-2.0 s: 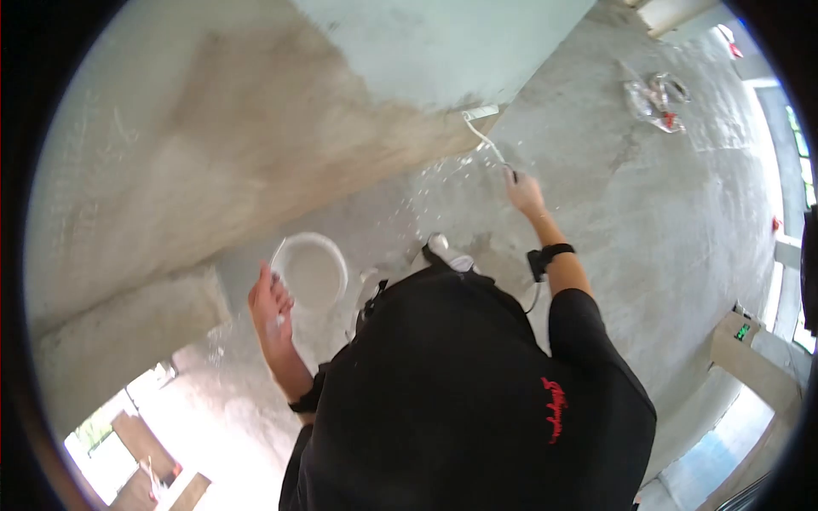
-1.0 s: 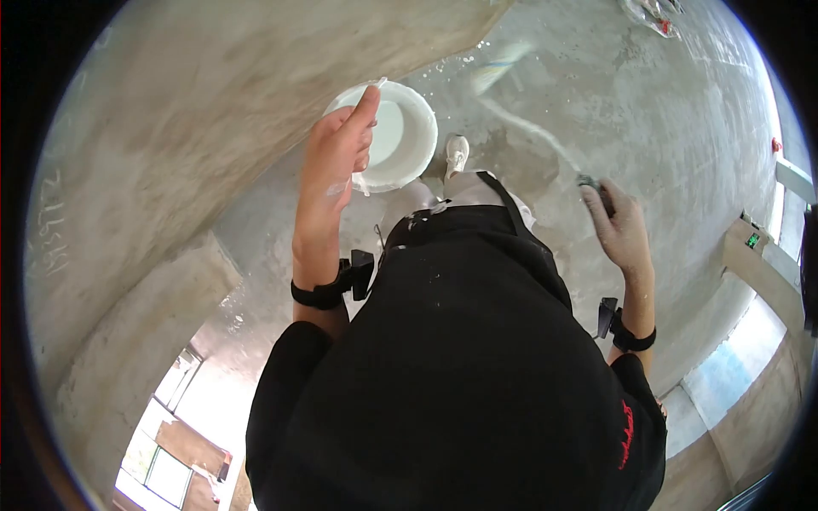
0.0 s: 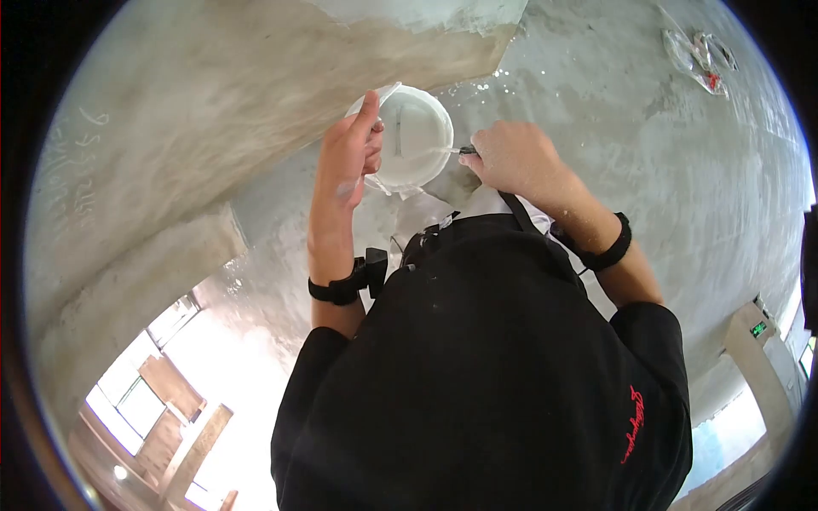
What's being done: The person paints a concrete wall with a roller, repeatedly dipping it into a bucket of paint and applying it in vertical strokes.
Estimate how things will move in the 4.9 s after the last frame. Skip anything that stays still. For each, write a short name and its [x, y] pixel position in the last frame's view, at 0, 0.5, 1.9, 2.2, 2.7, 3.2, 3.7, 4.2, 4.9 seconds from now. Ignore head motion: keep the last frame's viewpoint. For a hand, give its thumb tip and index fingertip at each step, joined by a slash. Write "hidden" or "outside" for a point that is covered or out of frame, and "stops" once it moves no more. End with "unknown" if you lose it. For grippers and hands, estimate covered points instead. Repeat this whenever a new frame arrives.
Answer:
white paint bucket: [406, 138] [478, 106] [454, 106] [449, 106] [444, 107] [440, 112] [440, 113] [447, 113] [424, 135]
small paint roller: [441, 151] [510, 131] [515, 106] [528, 101] [572, 27] outside outside outside hidden
left hand: [365, 93]/[379, 130] [452, 57]/[454, 92] [417, 55]/[429, 85] [399, 56]/[418, 83] [403, 64]/[416, 89] [405, 76]/[414, 98] [406, 75]/[413, 96] [411, 75]/[419, 99] [397, 98]/[402, 122]
right hand: [470, 160]/[496, 160] [570, 156]/[581, 158] [577, 140]/[565, 146] [579, 134]/[568, 144] [591, 73]/[586, 82] [609, 25]/[608, 26] [588, 45]/[588, 48] [583, 37]/[586, 44] outside

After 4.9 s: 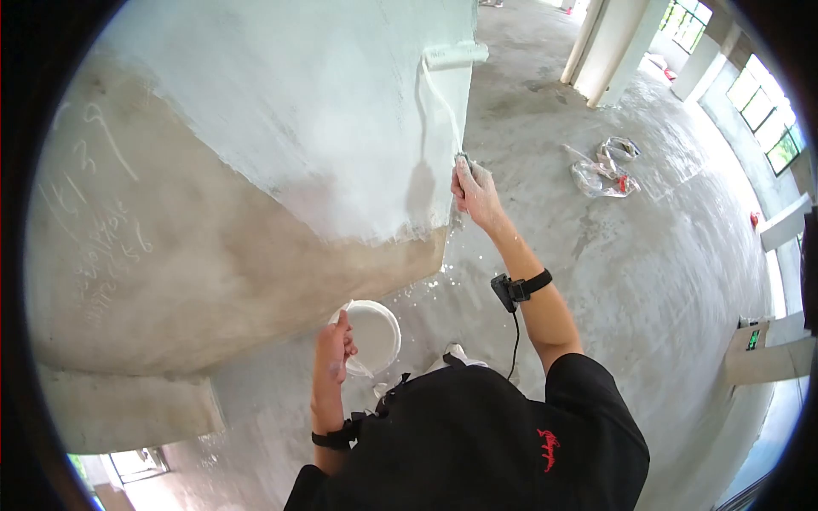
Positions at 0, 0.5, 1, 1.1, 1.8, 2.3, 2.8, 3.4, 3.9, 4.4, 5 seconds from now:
white paint bucket: [366, 337] [332, 351] [336, 358] [338, 359] [341, 360] [341, 363] [345, 359] [348, 357] [345, 358] [346, 361] [343, 365]
small paint roller: [447, 111] [448, 173] [477, 69] [484, 33] hidden hidden outside [465, 27] outside outside hidden
left hand: [344, 311]/[349, 329] [317, 323]/[323, 340] [315, 330]/[323, 345] [317, 329]/[325, 345] [321, 330]/[329, 345] [320, 331]/[329, 348] [322, 329]/[331, 345] [325, 326]/[335, 343] [325, 327]/[333, 344] stops
right hand: [461, 161]/[457, 184] [461, 211]/[457, 235] [496, 125]/[489, 161] [504, 91]/[498, 132] outside outside outside/[493, 17] [474, 86]/[484, 103] [473, 84]/[492, 74] outside unknown

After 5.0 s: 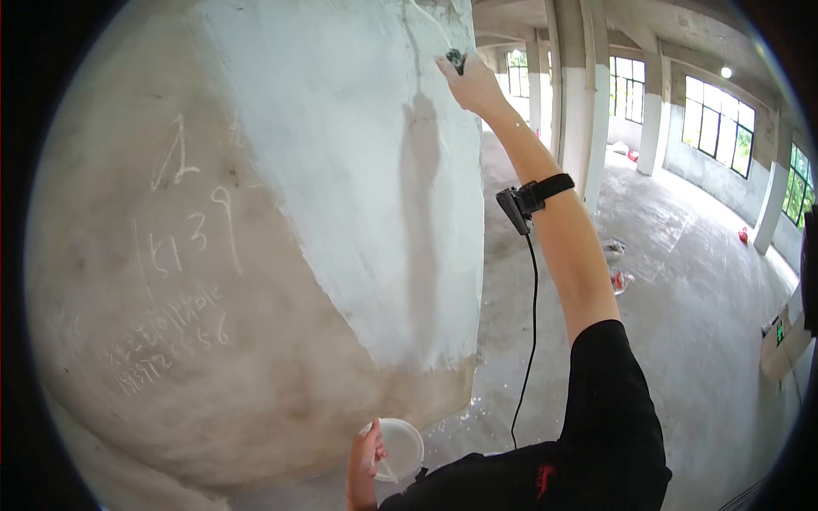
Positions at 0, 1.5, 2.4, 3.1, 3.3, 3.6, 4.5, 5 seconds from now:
small paint roller: [435, 22] [458, 253] [460, 329] [462, 273] [463, 314] [462, 342] [456, 355] [455, 347]
left hand: [375, 421]/[379, 436] [380, 420]/[384, 435] [370, 431]/[371, 445] [375, 429]/[376, 446] [374, 430]/[375, 444] [367, 432]/[369, 447] stops
right hand: [437, 63]/[460, 68] [469, 289]/[478, 293] [471, 355]/[479, 362] [475, 307]/[484, 314] [475, 342]/[483, 347] [475, 363]/[483, 371] [468, 372]/[474, 379] [468, 367]/[475, 376]

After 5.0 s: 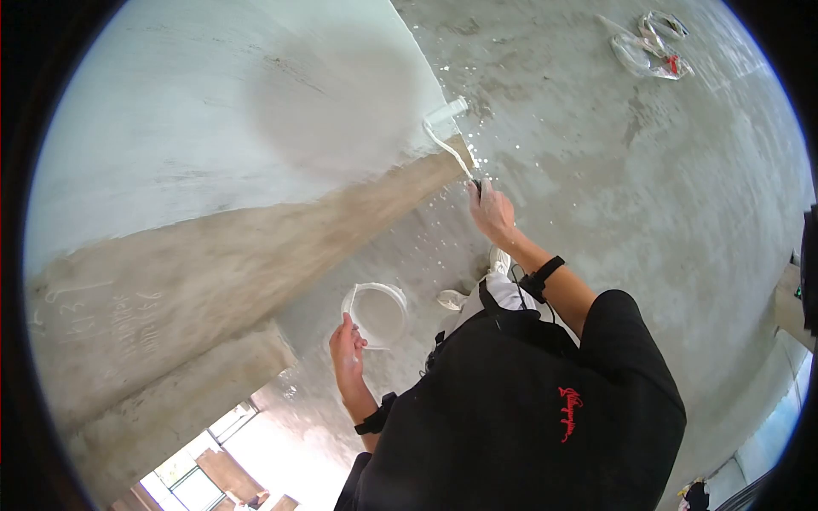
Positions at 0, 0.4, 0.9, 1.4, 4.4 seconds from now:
small paint roller: [451, 149] [455, 164] [454, 160] [479, 137] hidden
right hand: [472, 186]/[483, 194] [470, 194]/[479, 202] [471, 188]/[481, 197] [499, 175]/[510, 181] unknown

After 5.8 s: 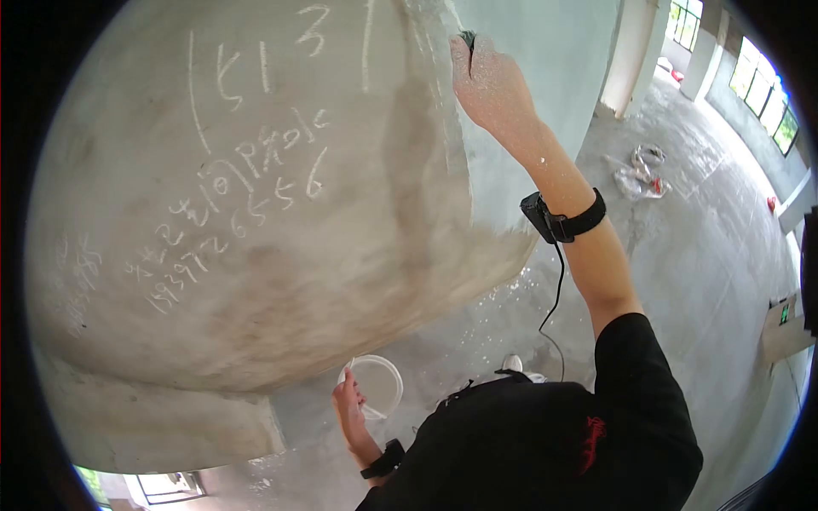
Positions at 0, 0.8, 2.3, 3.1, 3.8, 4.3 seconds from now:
white paint bucket: [371, 387] [383, 380] [403, 366] [387, 372] [372, 379] [367, 381]
small paint roller: [455, 18] [472, 237] [479, 245] [453, 113] [455, 185] [464, 247]
left hand: [346, 368]/[354, 382] [355, 360]/[364, 374] [376, 344]/[383, 362] [372, 352]/[377, 371] [366, 358]/[370, 382] [358, 363]/[365, 386]
right hand: [457, 56]/[475, 60] [489, 272]/[498, 278] [494, 277]/[503, 284] [453, 152]/[465, 143] [467, 227]/[477, 234] [476, 270]/[485, 276]

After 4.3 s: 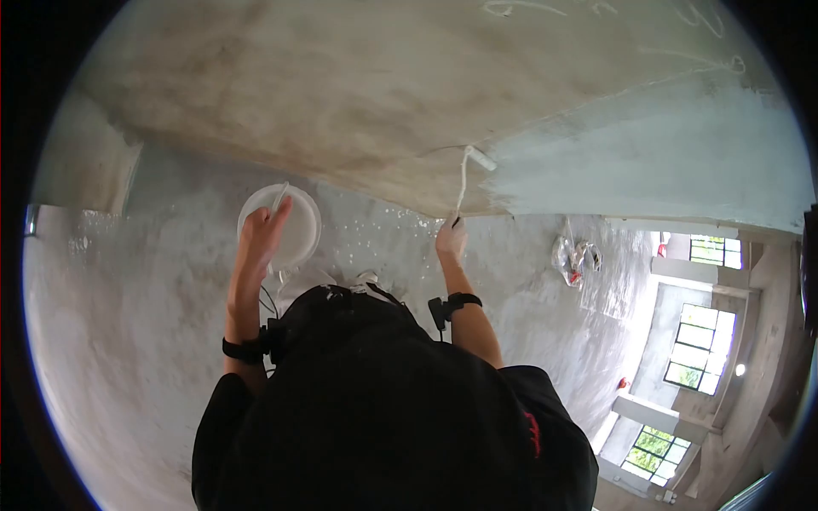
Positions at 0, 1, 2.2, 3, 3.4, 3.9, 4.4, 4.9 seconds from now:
white paint bucket: [281, 227] [267, 222] [268, 229] [268, 241] [260, 240] [254, 244] [244, 244] [209, 267]
small paint roller: [464, 181] [495, 170] [310, 242] [309, 254] [300, 253] [292, 254] [280, 251] [242, 265]
left hand: [288, 200]/[272, 231] [281, 191]/[269, 224] [280, 201]/[270, 234] [279, 213]/[271, 243] [273, 215]/[265, 244] [261, 224]/[261, 252] [247, 224]/[248, 250] [192, 241]/[203, 266]
right hand: [455, 210]/[451, 218] [480, 196]/[477, 203] [353, 255]/[370, 253] [338, 259]/[345, 250] [331, 258]/[339, 250] [322, 259]/[331, 250] [310, 254]/[315, 243] [280, 263]/[279, 246]

